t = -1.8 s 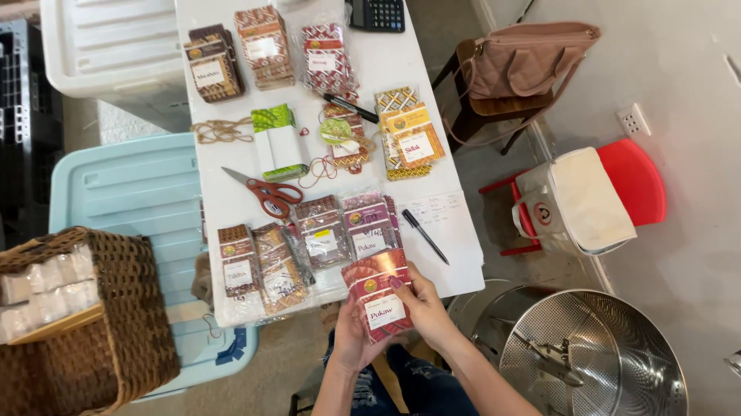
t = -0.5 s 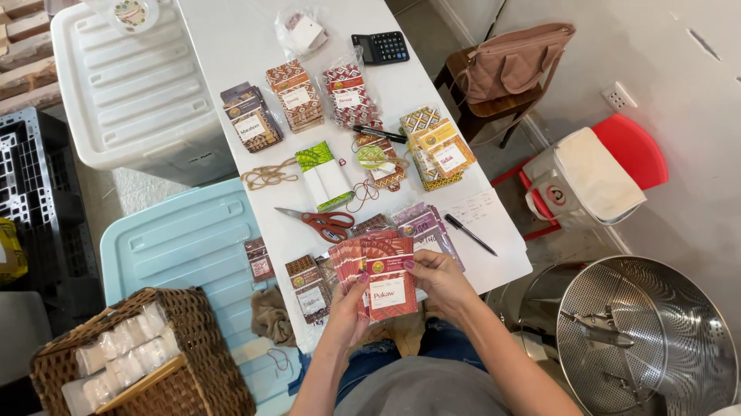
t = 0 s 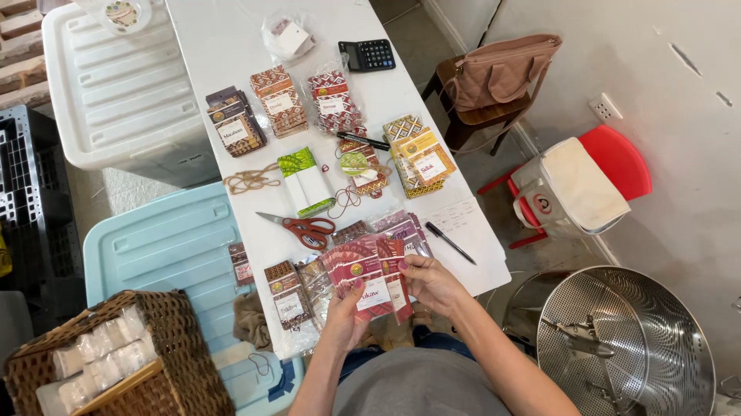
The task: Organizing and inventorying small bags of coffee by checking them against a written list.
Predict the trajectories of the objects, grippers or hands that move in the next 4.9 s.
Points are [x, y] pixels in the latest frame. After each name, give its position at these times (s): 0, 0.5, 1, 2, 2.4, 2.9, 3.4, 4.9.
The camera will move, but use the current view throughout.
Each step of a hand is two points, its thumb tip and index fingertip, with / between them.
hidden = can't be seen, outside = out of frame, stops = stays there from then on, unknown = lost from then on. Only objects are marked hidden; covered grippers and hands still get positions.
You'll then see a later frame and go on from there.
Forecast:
bunch of red Pukaw coffee bags: [366, 277] [377, 274] [374, 272] [382, 276] [379, 276] [363, 275] [374, 271] [376, 278]
left hand: [364, 283]/[368, 268] [381, 281]/[380, 275] [381, 278]/[366, 268] [369, 285]/[367, 273] [366, 286]/[358, 278] [359, 283]/[351, 276] [369, 281]/[364, 270] [371, 286]/[360, 271]
right hand: [398, 267]/[399, 267] [404, 257]/[402, 261] [452, 246]/[433, 238] [409, 266]/[408, 265] [410, 265]/[407, 268] [448, 239]/[461, 211] [413, 278]/[406, 247] [408, 272]/[414, 268]

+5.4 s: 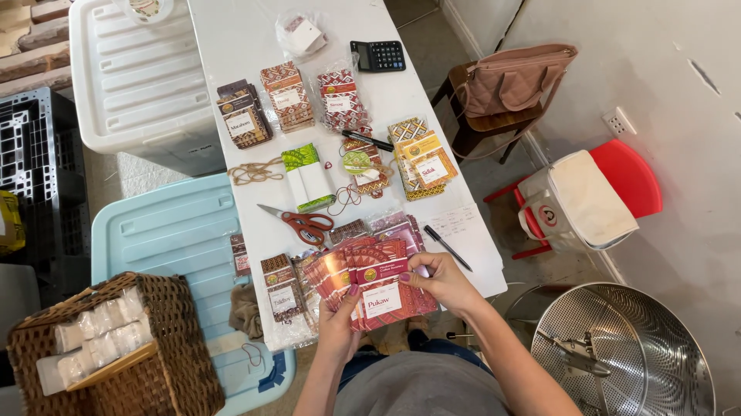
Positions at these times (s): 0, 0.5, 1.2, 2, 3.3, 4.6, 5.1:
bunch of red Pukaw coffee bags: [370, 281] [342, 279] [367, 282] [362, 278] [363, 280] [374, 292] [373, 293]
left hand: [358, 291]/[354, 277] [337, 286]/[326, 276] [360, 290]/[354, 276] [367, 289]/[356, 274] [364, 292]/[355, 277] [362, 302]/[360, 283] [365, 303]/[358, 279]
right hand: [399, 276]/[407, 279] [430, 255]/[435, 256] [394, 276]/[395, 278] [389, 283]/[391, 265] [385, 289]/[389, 269] [401, 284]/[407, 287] [400, 285]/[406, 287]

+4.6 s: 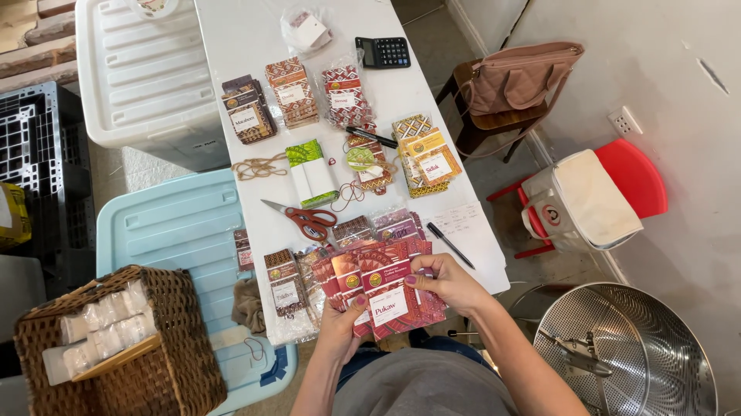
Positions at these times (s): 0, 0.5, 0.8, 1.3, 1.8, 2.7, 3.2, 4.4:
bunch of red Pukaw coffee bags: [377, 288] [377, 289] [376, 289] [370, 287] [362, 278] [375, 292] stops
left hand: [366, 297]/[364, 278] [368, 298]/[362, 275] [368, 298]/[364, 278] [361, 288]/[356, 281] [348, 290]/[338, 281] [364, 298]/[356, 277] [365, 298]/[353, 287] [364, 297]/[358, 283]
right hand: [404, 280]/[411, 283] [404, 281]/[409, 283] [404, 280]/[411, 284] [401, 279]/[410, 285] [418, 265]/[413, 256] [402, 283]/[409, 287] [394, 289]/[387, 282] [407, 281]/[411, 284]

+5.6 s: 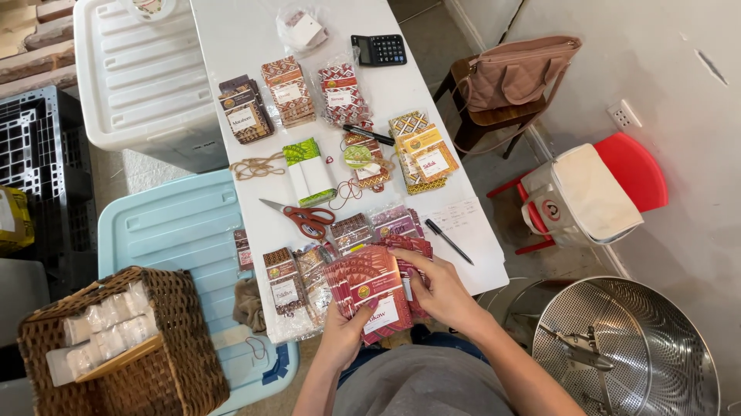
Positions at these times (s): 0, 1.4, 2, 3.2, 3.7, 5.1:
bunch of red Pukaw coffee bags: [373, 290] [382, 292] [379, 285] [354, 279] [349, 229] [356, 261]
red Pukaw coffee bag: hidden hidden hidden [398, 309] [404, 246] [397, 226]
left hand: [375, 303]/[373, 287] [380, 307]/[379, 293] [378, 293]/[372, 280] [368, 293]/[364, 284] [363, 235]/[350, 231] [371, 272]/[363, 256]
right hand: [418, 276]/[390, 250] [425, 277]/[409, 268] [426, 278]/[405, 276] [396, 300]/[398, 260] [410, 259]/[408, 233] [381, 251]/[385, 252]

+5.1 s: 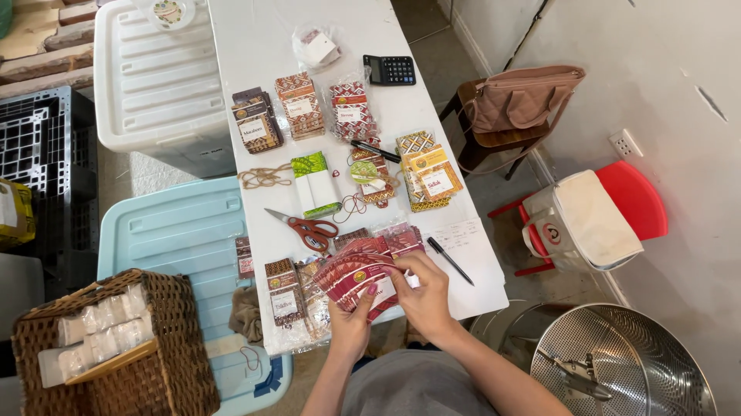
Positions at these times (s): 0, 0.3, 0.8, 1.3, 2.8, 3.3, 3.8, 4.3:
bunch of red Pukaw coffee bags: [360, 276] [367, 282] [368, 289] [368, 293] [375, 295] [375, 295] [373, 290] [377, 299]
left hand: [375, 288]/[367, 271] [366, 294]/[357, 278] [370, 304]/[368, 282] [370, 307]/[369, 284] [360, 303]/[361, 291] [358, 300]/[358, 293] [345, 297]/[348, 291] [359, 305]/[363, 293]
right hand: [386, 268]/[390, 269] [401, 263]/[398, 266] [400, 270]/[395, 256] [400, 273]/[397, 258] [399, 283]/[392, 274] [401, 284]/[393, 276] [404, 280]/[407, 263] [405, 287]/[395, 271]

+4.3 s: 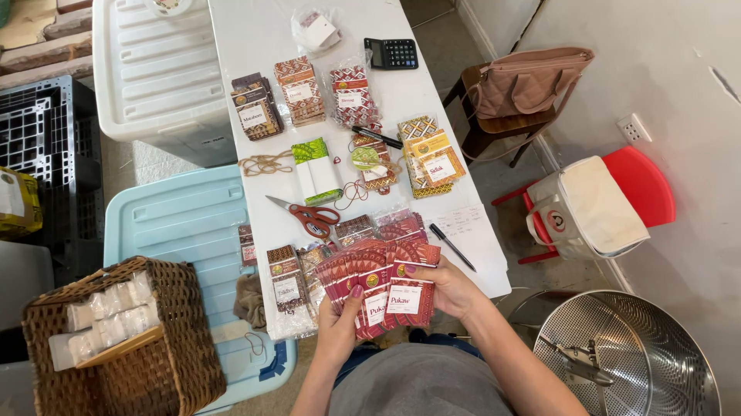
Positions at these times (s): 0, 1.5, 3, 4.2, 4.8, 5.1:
left hand: [359, 291]/[364, 279] [355, 293]/[359, 280] [361, 293]/[364, 284] [362, 302]/[363, 291] stops
right hand: [405, 274]/[396, 258] [403, 279]/[399, 264] [399, 285]/[399, 269] [393, 304]/[393, 294] [404, 296]/[402, 282] [392, 306]/[391, 300]

